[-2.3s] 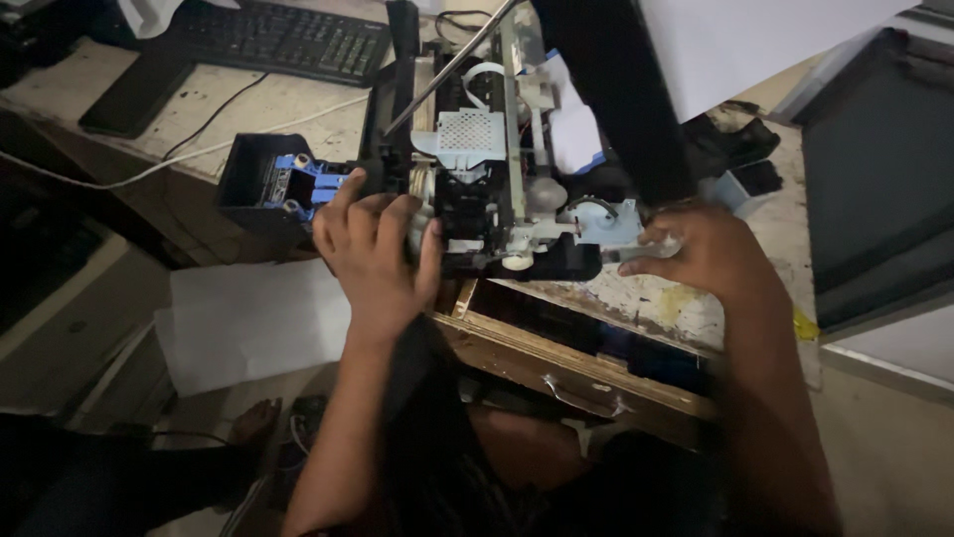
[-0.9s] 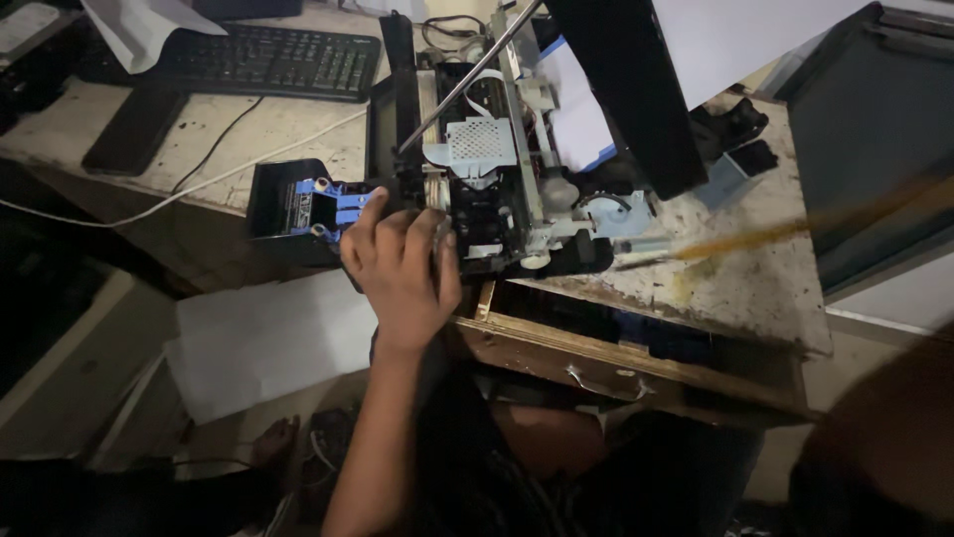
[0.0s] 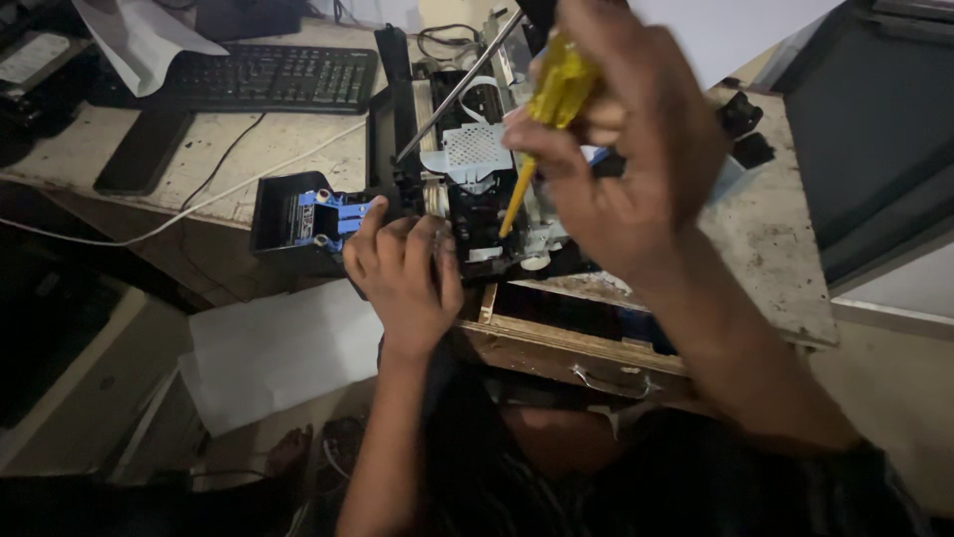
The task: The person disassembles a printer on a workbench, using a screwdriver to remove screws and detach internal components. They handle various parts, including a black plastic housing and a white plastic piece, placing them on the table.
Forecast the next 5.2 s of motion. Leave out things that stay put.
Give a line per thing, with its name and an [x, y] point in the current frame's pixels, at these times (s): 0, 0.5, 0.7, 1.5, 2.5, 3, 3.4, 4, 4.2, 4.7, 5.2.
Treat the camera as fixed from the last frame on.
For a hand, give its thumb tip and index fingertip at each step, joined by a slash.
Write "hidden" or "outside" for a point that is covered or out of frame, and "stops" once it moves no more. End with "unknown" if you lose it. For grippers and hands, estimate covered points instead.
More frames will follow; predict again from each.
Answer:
yellow-handled screwdriver: [546, 119] [548, 107] [540, 98] [565, 102] [554, 101] [548, 127] [552, 125] [545, 105] [553, 98] [568, 104] [542, 104]
left hand: [448, 239]/[437, 217] [448, 239]/[437, 217] [448, 240]/[435, 218] [448, 240]/[438, 218] [447, 241]/[435, 217] [458, 238]/[458, 202] [510, 195]/[504, 169] [534, 198]/[510, 170] [518, 201]/[518, 182] [514, 216]/[519, 185] [527, 214]/[511, 184]
right hand: [502, 108]/[579, 24] [512, 80]/outside [525, 88]/outside [556, 33]/outside [522, 21]/[569, 11] [532, 53]/[556, 19] [533, 54]/[527, 3] [524, 32]/[527, 20] outside [534, 47]/outside [530, 70]/outside

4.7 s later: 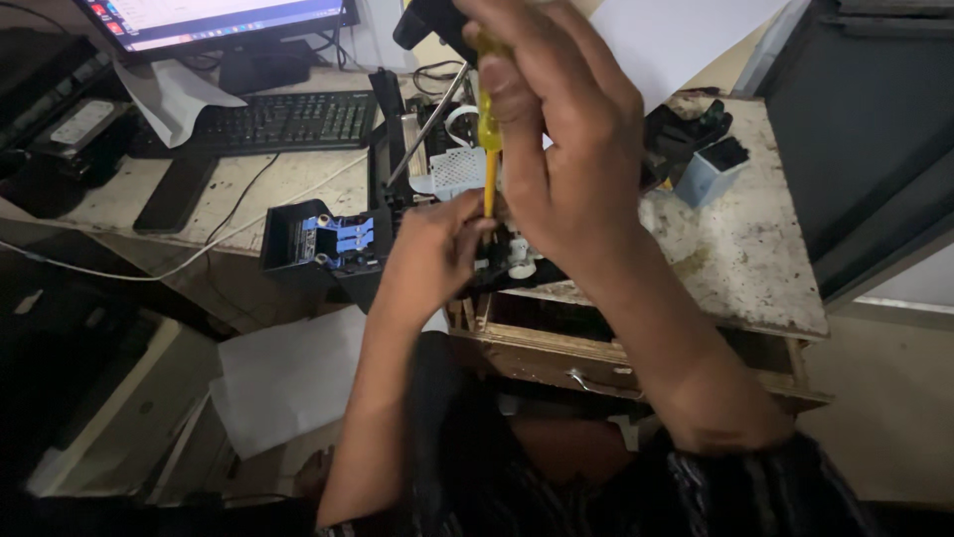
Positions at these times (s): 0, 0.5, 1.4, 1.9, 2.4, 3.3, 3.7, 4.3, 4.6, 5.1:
yellow-handled screwdriver: [490, 131] [474, 132] [572, 108] [542, 114] [543, 114] [487, 103] [569, 113] [519, 145] [494, 160] [485, 156]
left hand: [491, 231]/[492, 202] [503, 228]/[486, 202] [434, 217]/[426, 214] [453, 273]/[456, 265] [458, 283]/[454, 255] [460, 233]/[463, 201] [381, 287]/[383, 261] [391, 294]/[394, 280] stops
right hand: [460, 86]/[465, 18] [466, 104]/[467, 37] [569, 89]/[628, 0] [505, 108]/[552, 21] [527, 133]/[564, 26] [462, 108]/[468, 7] [554, 102]/[588, 9] [537, 105]/[566, 39] [502, 140]/[525, 66] [486, 120]/[502, 56]

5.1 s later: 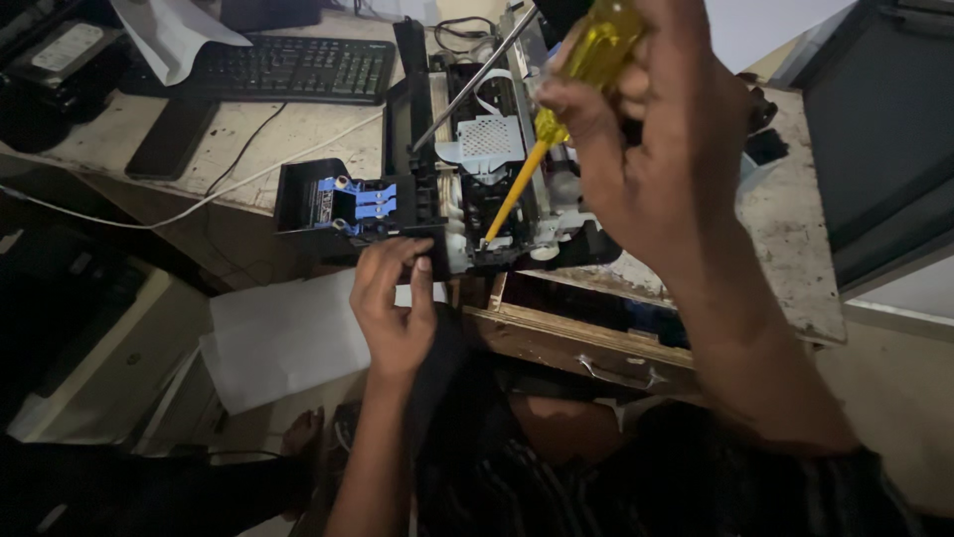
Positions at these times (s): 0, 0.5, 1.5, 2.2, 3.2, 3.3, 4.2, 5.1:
yellow-handled screwdriver: [559, 112] [525, 103] [510, 129] [514, 108] [540, 103] [540, 103] [540, 104] [520, 105]
left hand: [421, 256]/[423, 242] [491, 223]/[488, 204] [492, 226]/[506, 204] [504, 220]/[477, 203] [496, 223]/[488, 200] [495, 221]/[487, 198] [494, 222]/[488, 198] [520, 221]/[478, 204]
right hand: [564, 72]/outside [482, 46]/outside outside/[537, 66] [462, 44]/[459, 44] [492, 95]/outside [480, 98]/outside [494, 94]/outside [458, 83]/outside

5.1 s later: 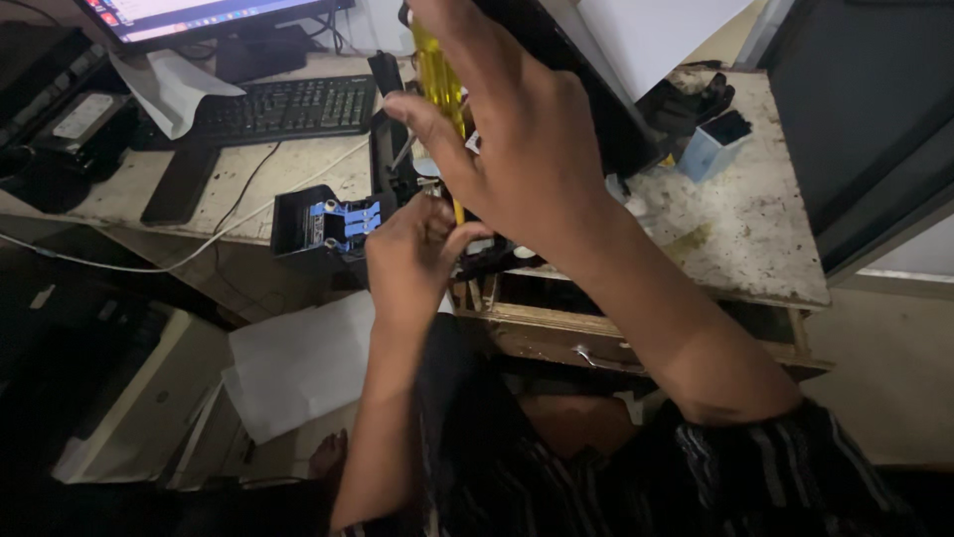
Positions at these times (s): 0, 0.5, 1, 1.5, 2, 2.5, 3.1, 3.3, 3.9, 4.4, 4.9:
yellow-handled screwdriver: [449, 119] [497, 105] [809, 193] [819, 233] [800, 247] [830, 284] [802, 286] [801, 287] [764, 274] [839, 217] [769, 323]
black and white ink pump assembly with tube: [498, 246] [498, 246] [492, 240] [498, 239] [496, 242] [499, 246] [509, 265] [508, 266] [536, 275] [533, 292] [531, 289]
left hand: [487, 225]/[447, 214] [437, 252]/[431, 249] [451, 270]/[462, 237] [458, 259]/[466, 244] [454, 278]/[454, 241] [467, 271]/[472, 252] [491, 286]/[487, 275] [490, 292]/[487, 281] [552, 309]/[548, 313] [535, 317]/[530, 307] [539, 319]/[536, 306]
right hand: [393, 107]/outside [457, 80]/outside [905, 184]/[874, 174] [913, 218]/[889, 226] [883, 240]/[880, 232] [921, 254]/[909, 252] [870, 257]/[925, 230] [870, 247]/[919, 219] [820, 229]/[880, 203] [921, 236]/outside [856, 375]/[882, 346]

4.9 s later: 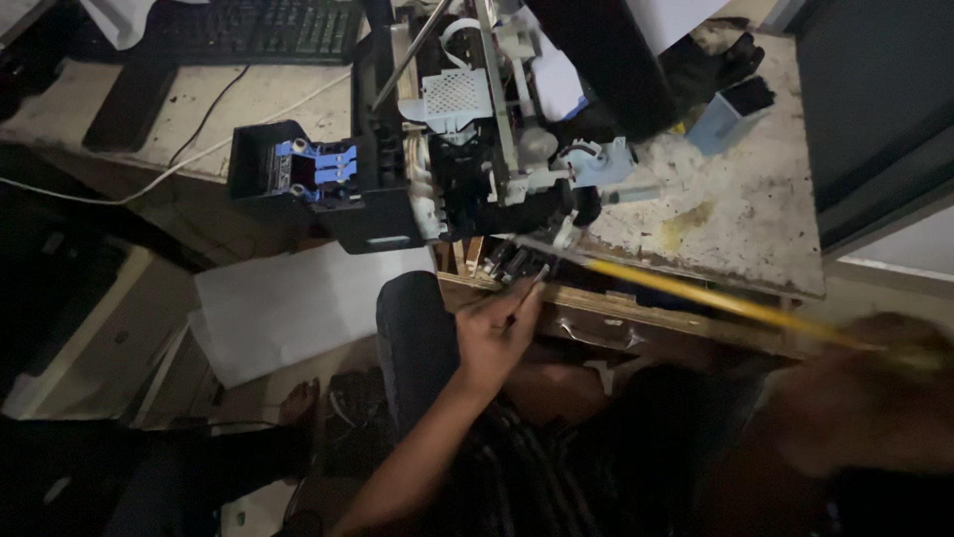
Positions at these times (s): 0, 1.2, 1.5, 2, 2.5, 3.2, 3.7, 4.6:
yellow-handled screwdriver: [790, 322] [606, 248] [647, 253] [922, 259] [825, 251] [703, 239] [734, 232] [808, 258]
black and white ink pump assembly with tube: [529, 257] [523, 255] [527, 251] [537, 256] [512, 257] [511, 254] [531, 263] [638, 222]
left hand: [534, 289]/[532, 275] [538, 287]/[532, 275] [537, 289]/[533, 273] [547, 293]/[543, 284] [515, 293]/[507, 282] [514, 290]/[509, 277] [529, 298]/[523, 291] [493, 260]/[485, 248]
right hand: [877, 387]/[916, 361] [625, 249]/[715, 260] [647, 288]/[719, 320] outside [775, 246]/[780, 223] [587, 221]/[567, 193] [620, 236]/[592, 220] [731, 212]/[732, 194]

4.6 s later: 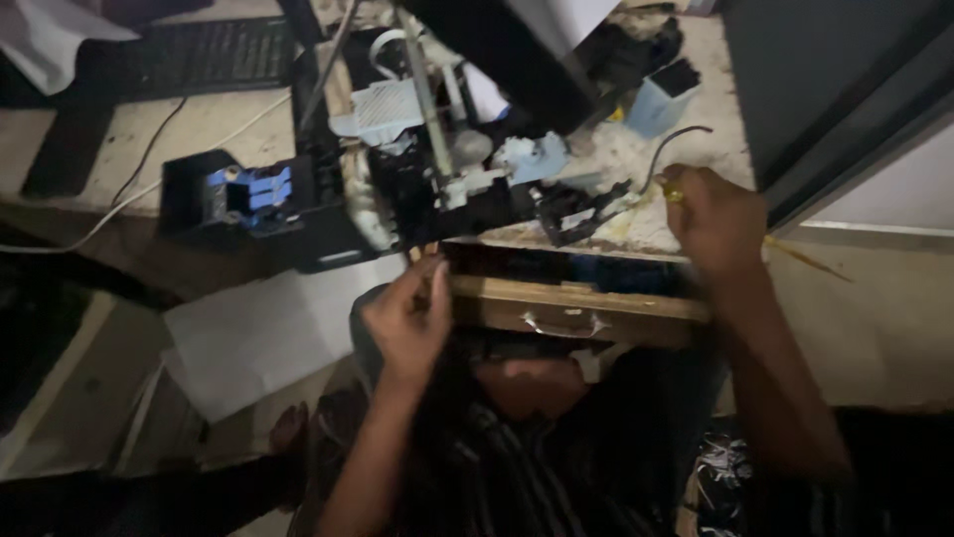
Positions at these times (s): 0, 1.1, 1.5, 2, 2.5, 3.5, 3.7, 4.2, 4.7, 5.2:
yellow-handled screwdriver: [745, 227] [763, 228] [769, 234] stops
left hand: [441, 264]/[432, 254] [418, 198]/[409, 207] [408, 195]/[409, 204] [408, 197]/[406, 201] [409, 198]/[407, 203] [404, 191]/[397, 201] [405, 192]/[400, 194] [405, 195]/[407, 192] [405, 197]/[407, 192] [401, 197]/[398, 195]
right hand: [670, 190]/[667, 174] [661, 194]/[674, 198] [665, 192]/[679, 197] stops

